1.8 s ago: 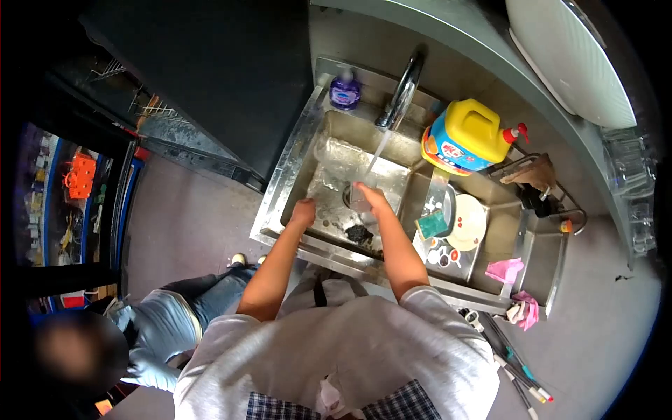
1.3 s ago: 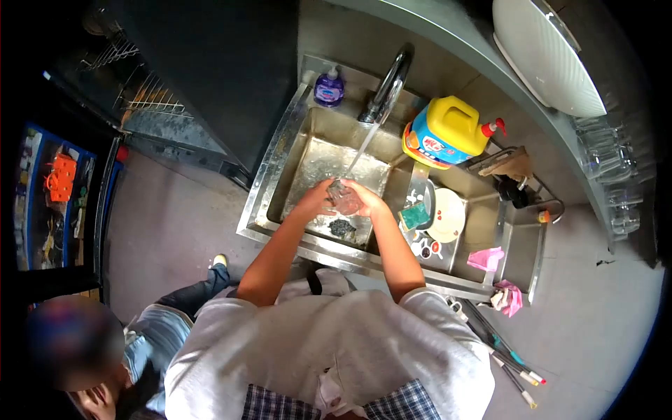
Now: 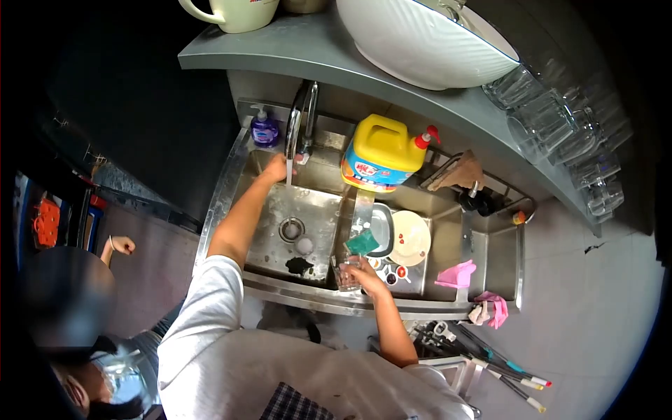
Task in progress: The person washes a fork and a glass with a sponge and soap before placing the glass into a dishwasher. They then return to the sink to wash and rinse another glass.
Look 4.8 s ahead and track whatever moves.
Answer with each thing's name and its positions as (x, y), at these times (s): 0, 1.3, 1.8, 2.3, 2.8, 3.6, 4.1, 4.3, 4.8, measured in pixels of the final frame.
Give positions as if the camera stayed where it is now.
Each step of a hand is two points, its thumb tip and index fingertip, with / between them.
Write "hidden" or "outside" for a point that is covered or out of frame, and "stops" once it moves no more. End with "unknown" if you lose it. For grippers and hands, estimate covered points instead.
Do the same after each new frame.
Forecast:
clear drinking glass: (348, 273) (307, 264) (322, 263) (307, 251) (289, 249) (156, 265) (203, 202) hidden hidden
black-framed dish cabinet door: (147, 208) (139, 224) (139, 220) (142, 263) (125, 271) (138, 262) stops
left hand: (294, 163)/(297, 161) (186, 241)/(182, 226) (180, 240)/(172, 234) (147, 309)/(138, 307) (124, 323)/(119, 326) (145, 261)/(155, 257) (154, 267)/(149, 257) (161, 276)/(157, 267) (170, 289)/(168, 284)
right hand: (343, 267)/(348, 260) (311, 246)/(305, 252) (329, 253)/(307, 248) (293, 233)/(300, 232) (273, 240)/(283, 243) (154, 272)/(155, 254) (197, 202)/(209, 198) (207, 187)/(217, 180) (208, 183)/(209, 168)

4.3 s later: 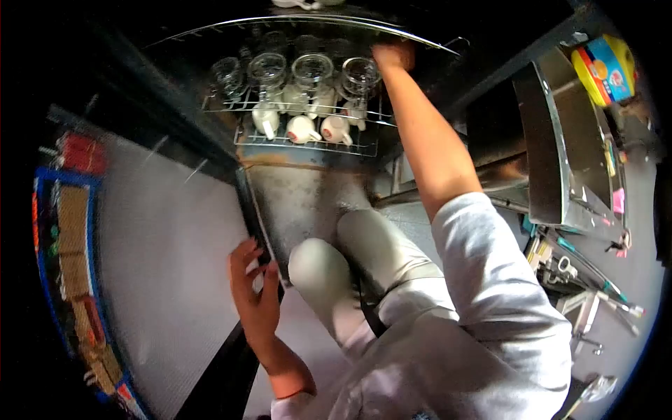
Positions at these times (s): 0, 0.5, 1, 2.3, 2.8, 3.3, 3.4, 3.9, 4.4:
clear drinking glass: (539, 155) (539, 155) (539, 155) (539, 155) (539, 155) (542, 154) (534, 158) (612, 130) (609, 105)
left hand: (270, 265)/(252, 241) (279, 288)/(270, 276) (291, 312)/(285, 301) outside (481, 397)/(470, 379) (564, 166)/(556, 133) (561, 169)/(544, 135) (623, 107)/(620, 124) (607, 88)/(612, 97)
right hand: (374, 35)/(396, 27) (356, 39)/(358, 13) (357, 40)/(358, 20) (448, 297)/(442, 265) (644, 208)/(640, 207) (638, 199)/(636, 195) (636, 202)/(635, 197) (642, 138)/(635, 119) (639, 109)/(635, 93)

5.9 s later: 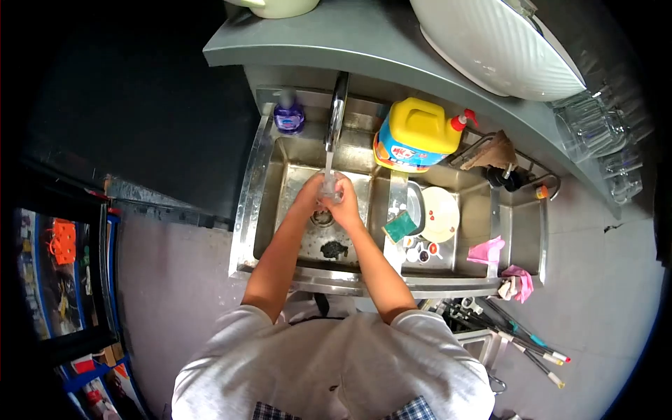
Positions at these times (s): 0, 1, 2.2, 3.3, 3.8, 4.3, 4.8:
clear drinking glass: (330, 188) (322, 189) (322, 187) (325, 221) (339, 214) (341, 210) (342, 206)
green and yellow sponge: (399, 226) (399, 226) hidden (380, 220) (347, 193) (359, 195) (355, 190)
left hand: (321, 177)/(331, 176) (314, 207)/(306, 191) (311, 172)/(328, 182) (320, 198)/(334, 211) (342, 197)/(351, 202) (330, 188)/(349, 192) (343, 191)/(347, 189)
right hand: (323, 198)/(334, 183) (333, 189)/(324, 189) (343, 136)/(344, 135) (390, 217)/(386, 207) (353, 202)/(358, 184) (363, 212)/(373, 188) (358, 211)/(371, 186)

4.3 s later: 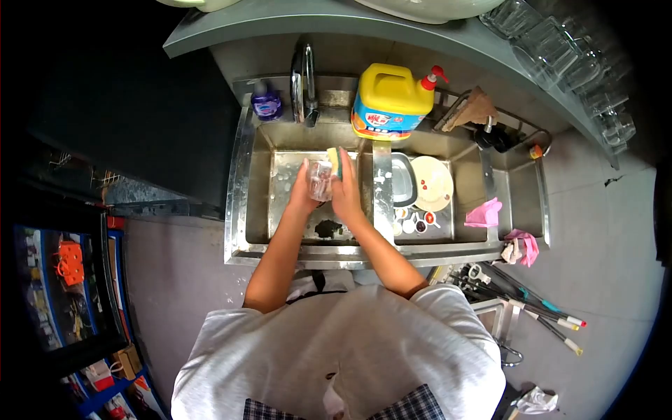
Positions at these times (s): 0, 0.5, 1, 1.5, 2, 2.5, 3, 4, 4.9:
clear drinking glass: (320, 181) (320, 175) (320, 171) (321, 179) (329, 195) (323, 201) (337, 191) (332, 185) (331, 184)
green and yellow sponge: (335, 163) (330, 159) (341, 154) (343, 167) (341, 167) (333, 182) (341, 192) (334, 184) (337, 182)
left hand: (305, 159)/(325, 162) (317, 159)/(322, 158) (309, 156)/(326, 157) (305, 163)/(328, 166) (326, 175)/(337, 187) (331, 191)/(337, 182) (336, 210)/(335, 172) (327, 197)/(326, 174) (328, 182)/(324, 168)
right hand: (338, 176)/(344, 151) (332, 175)/(341, 149) (338, 168)/(349, 145) (341, 180)/(348, 155) (347, 171)/(344, 159) (338, 176)/(332, 178) (342, 207)/(329, 193) (334, 166)/(327, 171) (337, 160)/(329, 167)

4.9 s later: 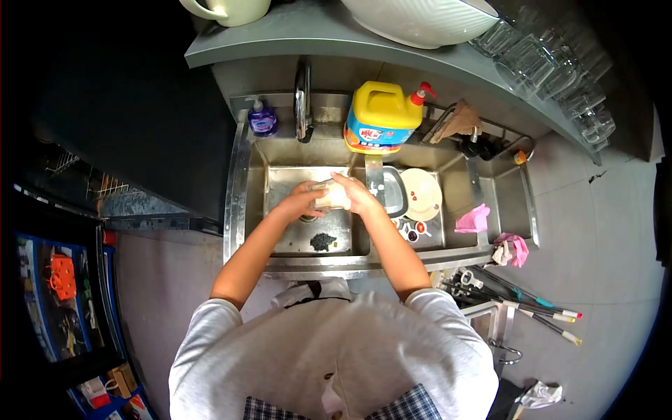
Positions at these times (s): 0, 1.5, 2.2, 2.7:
clear drinking glass: (331, 195) (320, 177) (317, 175) (317, 186)
green and yellow sponge: (335, 194) (342, 172) (338, 168) (337, 169)
left hand: (328, 193)/(323, 181) (307, 163)/(323, 160) (303, 153)/(329, 159) (292, 158)/(325, 162)
right hand: (335, 173)/(327, 180) (330, 183)/(344, 160) (330, 182)/(344, 159) (329, 185)/(339, 162)

